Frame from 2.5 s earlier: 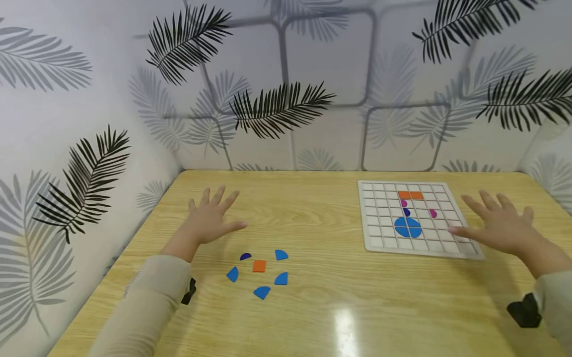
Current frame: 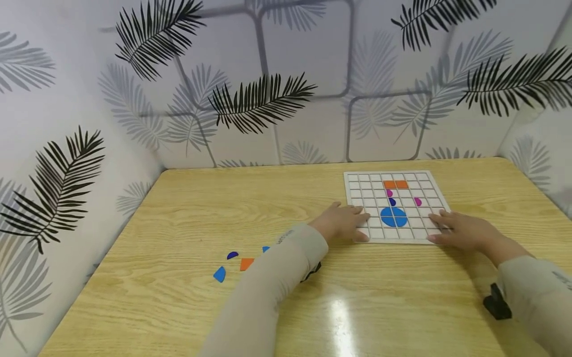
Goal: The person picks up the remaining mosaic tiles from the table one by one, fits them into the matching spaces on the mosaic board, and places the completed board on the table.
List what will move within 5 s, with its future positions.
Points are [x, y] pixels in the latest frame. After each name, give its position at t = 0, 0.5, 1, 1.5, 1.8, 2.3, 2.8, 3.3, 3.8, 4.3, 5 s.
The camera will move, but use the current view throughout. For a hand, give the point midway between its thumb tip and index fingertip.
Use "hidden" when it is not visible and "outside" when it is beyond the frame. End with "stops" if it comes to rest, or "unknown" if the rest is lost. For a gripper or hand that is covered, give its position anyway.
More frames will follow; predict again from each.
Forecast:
white grid mosaic board: [399, 204] [392, 207] [386, 211] [373, 217] [364, 221] [350, 226] stops

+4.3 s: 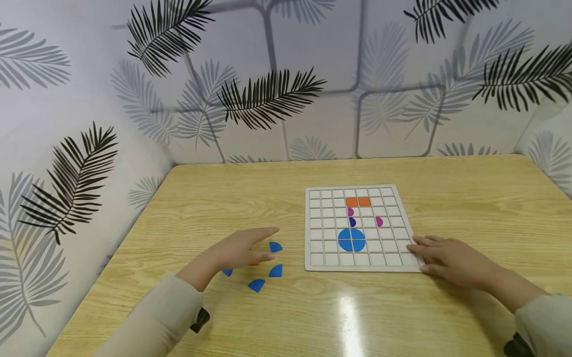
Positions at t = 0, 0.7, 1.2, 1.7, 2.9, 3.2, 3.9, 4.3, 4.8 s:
blue quarter-circle tile: [228, 272] [228, 272] [228, 272] [228, 272] [232, 266] [234, 268] [244, 266] [263, 263] [287, 258]
left hand: [279, 236] [251, 244] [242, 252] [239, 257] [237, 260] [239, 261] [249, 255] [266, 252] [288, 246]

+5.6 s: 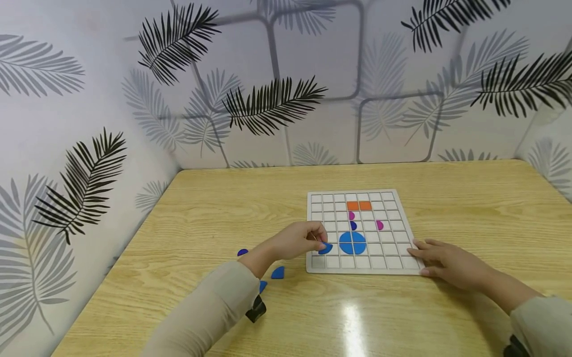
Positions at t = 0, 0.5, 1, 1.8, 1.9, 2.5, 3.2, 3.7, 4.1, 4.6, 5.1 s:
blue quarter-circle tile: [326, 249] [350, 245] [371, 246] [388, 246] stops
left hand: [324, 240] [345, 236] [365, 237] [385, 237] [386, 236] [388, 238] [387, 239] [388, 240] [385, 231] [375, 226] [360, 231]

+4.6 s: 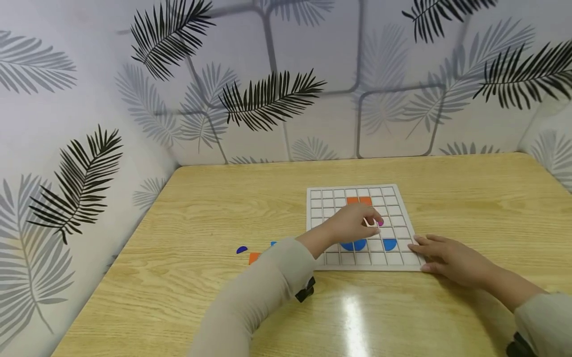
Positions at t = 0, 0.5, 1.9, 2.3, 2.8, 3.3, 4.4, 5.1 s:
blue quarter-circle tile: [273, 243] [273, 243] [273, 243] [273, 243] [273, 243] [276, 248] [275, 245] [295, 242]
left hand: [374, 223] [359, 228] [290, 235] [282, 236] [278, 237] [278, 243] [279, 235] [300, 232]

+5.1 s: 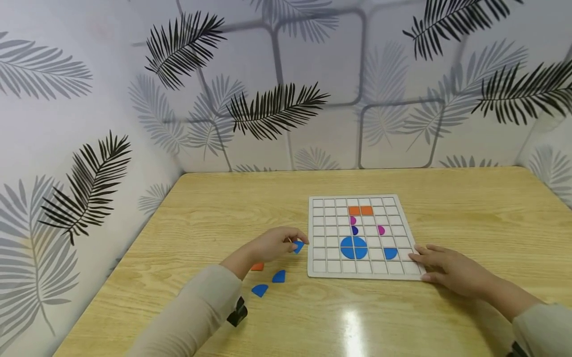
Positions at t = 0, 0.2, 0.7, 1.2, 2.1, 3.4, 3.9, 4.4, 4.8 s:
blue quarter-circle tile: [299, 247] [304, 245] [321, 248] [347, 250] [373, 250] [381, 253] stops
left hand: [303, 238] [308, 237] [325, 239] [349, 243] [366, 240] [374, 243] stops

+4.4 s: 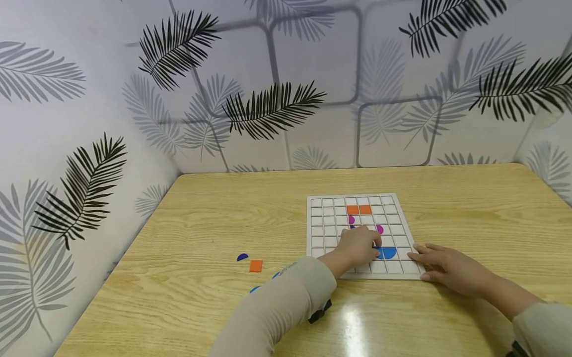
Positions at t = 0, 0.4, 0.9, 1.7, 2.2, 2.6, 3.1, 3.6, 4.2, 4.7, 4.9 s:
left hand: [374, 245] [374, 246] [373, 247] [370, 240] [350, 240] [332, 240] [317, 251] [292, 262] [273, 275] [268, 281] [267, 283]

